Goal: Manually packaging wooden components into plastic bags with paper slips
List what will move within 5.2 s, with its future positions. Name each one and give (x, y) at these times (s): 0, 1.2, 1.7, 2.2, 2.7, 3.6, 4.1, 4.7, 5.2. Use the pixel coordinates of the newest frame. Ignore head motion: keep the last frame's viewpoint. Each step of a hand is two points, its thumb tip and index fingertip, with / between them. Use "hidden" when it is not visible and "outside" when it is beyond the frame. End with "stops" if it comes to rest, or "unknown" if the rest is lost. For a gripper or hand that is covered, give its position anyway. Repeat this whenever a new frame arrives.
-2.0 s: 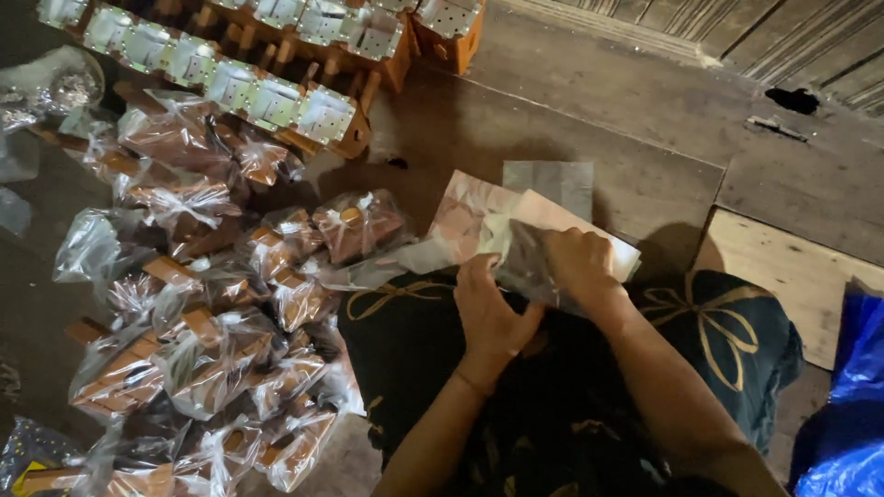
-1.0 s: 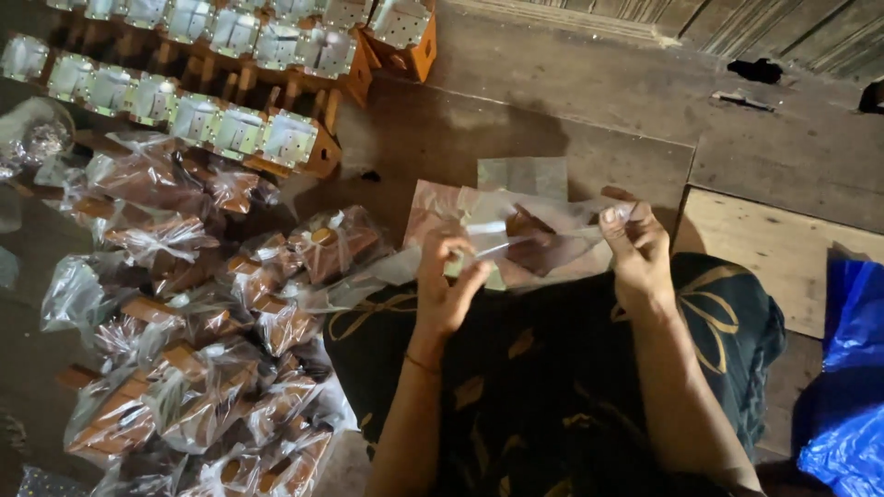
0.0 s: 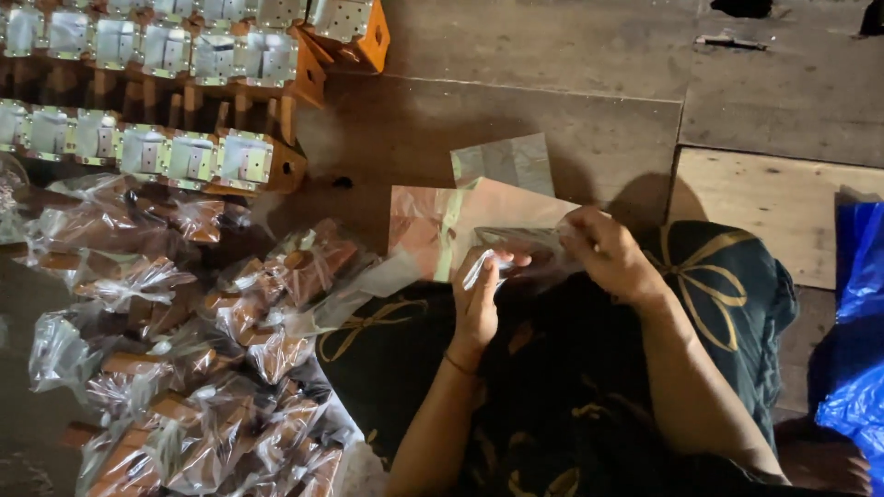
wooden component in a clear plastic bag: (530, 262) (523, 269) (510, 269) (499, 273) (495, 270) (509, 262) (505, 250) (493, 256) (480, 264)
left hand: (494, 255)/(516, 257) (510, 247)/(483, 199) (481, 251)/(482, 216) (477, 246)/(483, 216) (469, 241)/(474, 233) (465, 248)/(468, 251) (494, 227)/(486, 220) (486, 238)/(473, 194) (477, 235)/(469, 210)
right hand: (565, 235)/(563, 223) (514, 217)/(505, 204) (517, 249)/(504, 249) (503, 263)/(501, 244) (508, 237)/(502, 239) (544, 227)/(542, 229) (506, 204)/(509, 207) (503, 213)/(498, 198) (499, 238)/(495, 231)

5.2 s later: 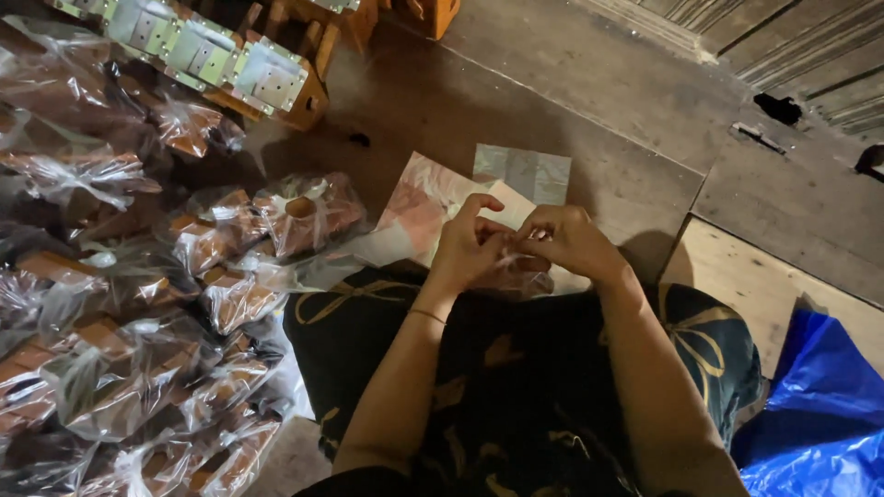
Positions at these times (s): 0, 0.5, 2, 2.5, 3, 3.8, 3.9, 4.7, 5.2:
wooden component in a clear plastic bag: (517, 271) (516, 272) outside outside outside outside outside hidden hidden
clear plastic bag: hidden hidden hidden hidden hidden (405, 258) (451, 275) (712, 379) (603, 334)
left hand: (502, 238)/(501, 211) (503, 240)/(509, 215) (324, 429)/(294, 409) outside outside (367, 404)/(317, 343) (444, 391)/(378, 301) (460, 346)/(505, 298) (502, 338)/(492, 282)

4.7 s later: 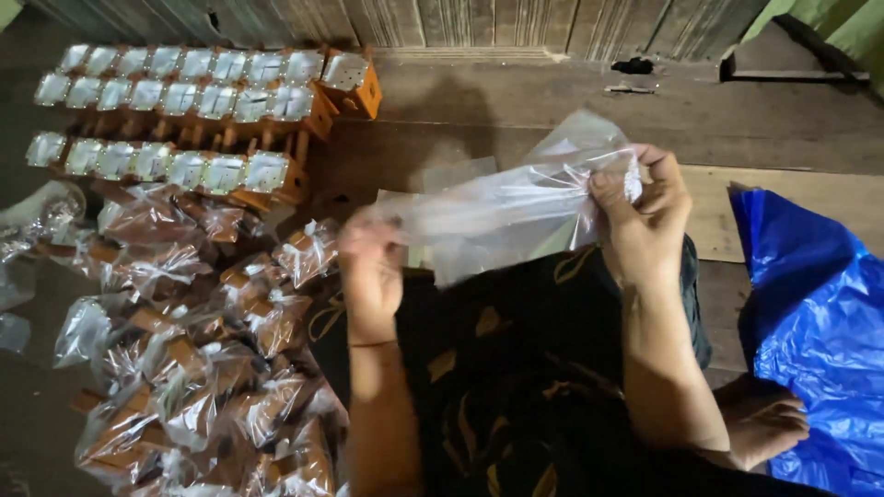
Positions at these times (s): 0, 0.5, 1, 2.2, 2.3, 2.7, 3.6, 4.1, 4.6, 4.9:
orange wooden component with metal plate: (351, 80) (351, 80) (351, 80) (351, 80) (351, 80) (351, 80) (368, 91) (429, 155) (429, 162) (498, 202)
clear plastic bag: (518, 207) (482, 230) (439, 274) (443, 192) (442, 154) (437, 237) (429, 225) (412, 228) (413, 237) (416, 228)
left hand: (365, 241)/(386, 210) (429, 265)/(410, 231) (434, 262)/(429, 280) (382, 234)/(368, 254) (398, 207)/(393, 228) (425, 244)/(424, 239) (394, 238)/(399, 220) (373, 221)/(372, 209) (374, 224)/(373, 209) (393, 201)/(386, 195)
right hand: (592, 168)/(616, 149) (541, 200)/(570, 158) (449, 258)/(455, 258) (527, 203)/(544, 197) (518, 209)/(523, 215) (382, 178)/(383, 171) (389, 87)/(394, 73) (473, 133)/(465, 120) (474, 180)/(477, 163) (521, 237)/(539, 230)

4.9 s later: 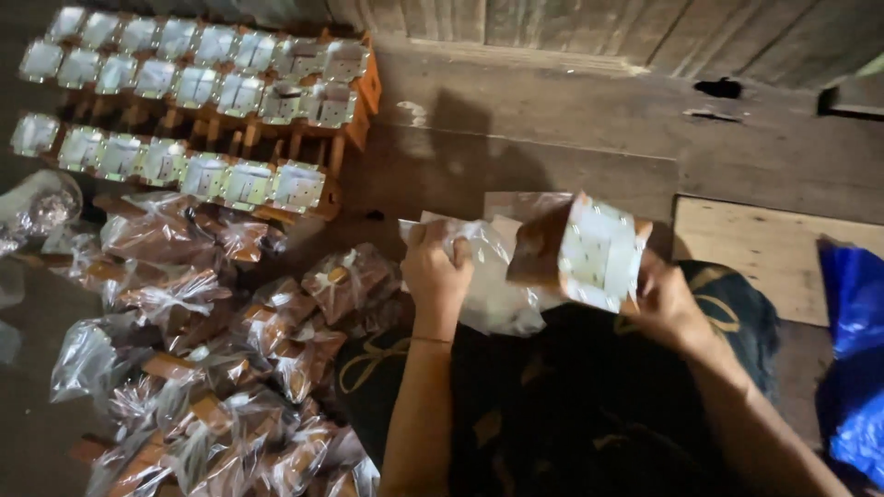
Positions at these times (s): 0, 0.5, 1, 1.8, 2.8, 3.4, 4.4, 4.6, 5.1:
orange wooden component with metal plate: (583, 253) (650, 342) (640, 328) (564, 323) (546, 305) (563, 309) (545, 291) (540, 289) (539, 303)
clear plastic bag: (483, 276) (641, 300) (674, 280) (562, 320) (538, 298) (560, 299) (546, 286) (539, 283) (537, 298)
left hand: (458, 241)/(450, 234) (650, 311)/(666, 297) (619, 327)/(656, 316) (512, 328)/(526, 314) (544, 303)/(497, 276) (535, 297)/(519, 292) (487, 260)/(496, 269) (511, 258)/(510, 262) (528, 278)/(519, 259)
right hand: (604, 295)/(627, 289) (676, 361)/(682, 357) (712, 347)/(713, 307) (604, 346)/(600, 352) (552, 305)/(595, 308) (615, 268)/(625, 276) (577, 246)/(576, 252) (542, 246)/(541, 244) (529, 269)/(521, 261)

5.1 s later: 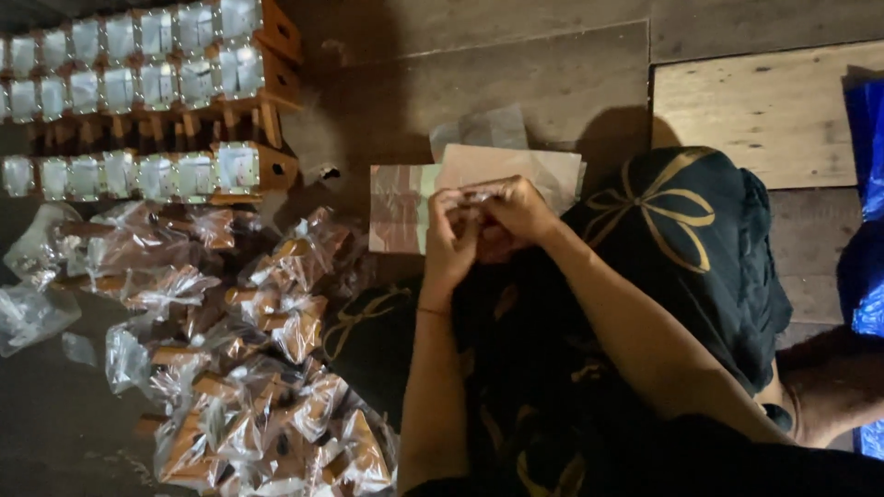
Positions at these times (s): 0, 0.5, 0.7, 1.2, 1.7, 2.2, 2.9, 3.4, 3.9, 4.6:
orange wooden component with metal plate: (492, 237) (482, 238) (482, 242) (472, 237) (463, 240) (472, 234) (463, 241) (460, 243) (459, 245) (463, 235)
clear plastic bag: (489, 232) (478, 234) (479, 238) (469, 232) (460, 235) (467, 230) (460, 239) (456, 241) (454, 243) (458, 233)
left hand: (473, 214)/(460, 196) (458, 214)/(447, 208) (452, 215)/(454, 202) (431, 226)/(432, 221) (435, 223)/(439, 225) (465, 206)/(444, 188) (457, 214)/(433, 184) (453, 218)/(421, 179) (448, 219)/(439, 186) (452, 222)/(435, 206)
right hand: (477, 204)/(467, 196) (483, 216)/(471, 216) (468, 216)/(457, 216) (511, 202)/(514, 199) (471, 204)/(466, 198) (466, 188)/(468, 198) (470, 202)/(460, 213) (466, 213)/(458, 217) (461, 215)/(463, 213) (486, 209)/(481, 197)

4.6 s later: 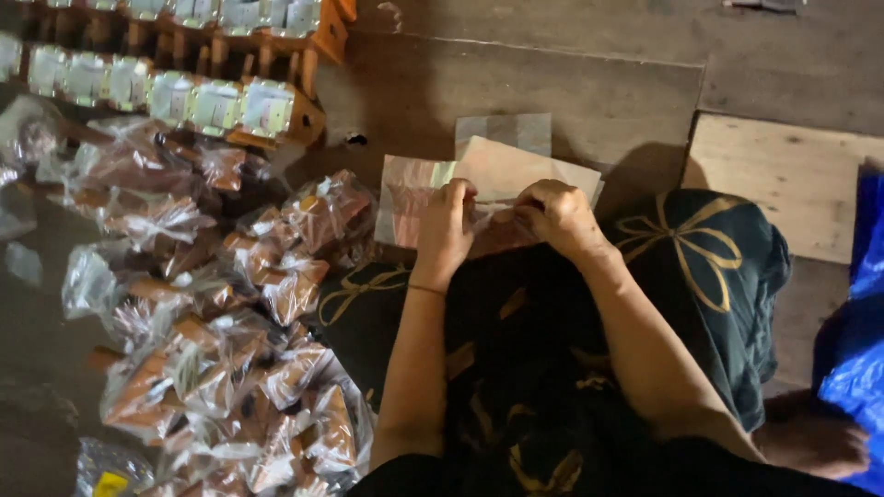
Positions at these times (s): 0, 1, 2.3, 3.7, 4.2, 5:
orange wooden component with metal plate: (500, 229) outside outside stops
clear plastic bag: (497, 225) outside outside stops
clear plastic bag: hidden hidden (429, 204) (422, 203) (493, 149) (544, 193)
left hand: (483, 214)/(472, 195) outside (282, 376)/(262, 372) (424, 272)/(412, 258) (387, 258)/(416, 236) (402, 253)/(469, 242)
right hand: (519, 209)/(517, 197) (557, 175)/(557, 166) (471, 222)/(466, 194) (443, 239)/(440, 224) (515, 153)/(502, 174) (602, 156)/(606, 157)

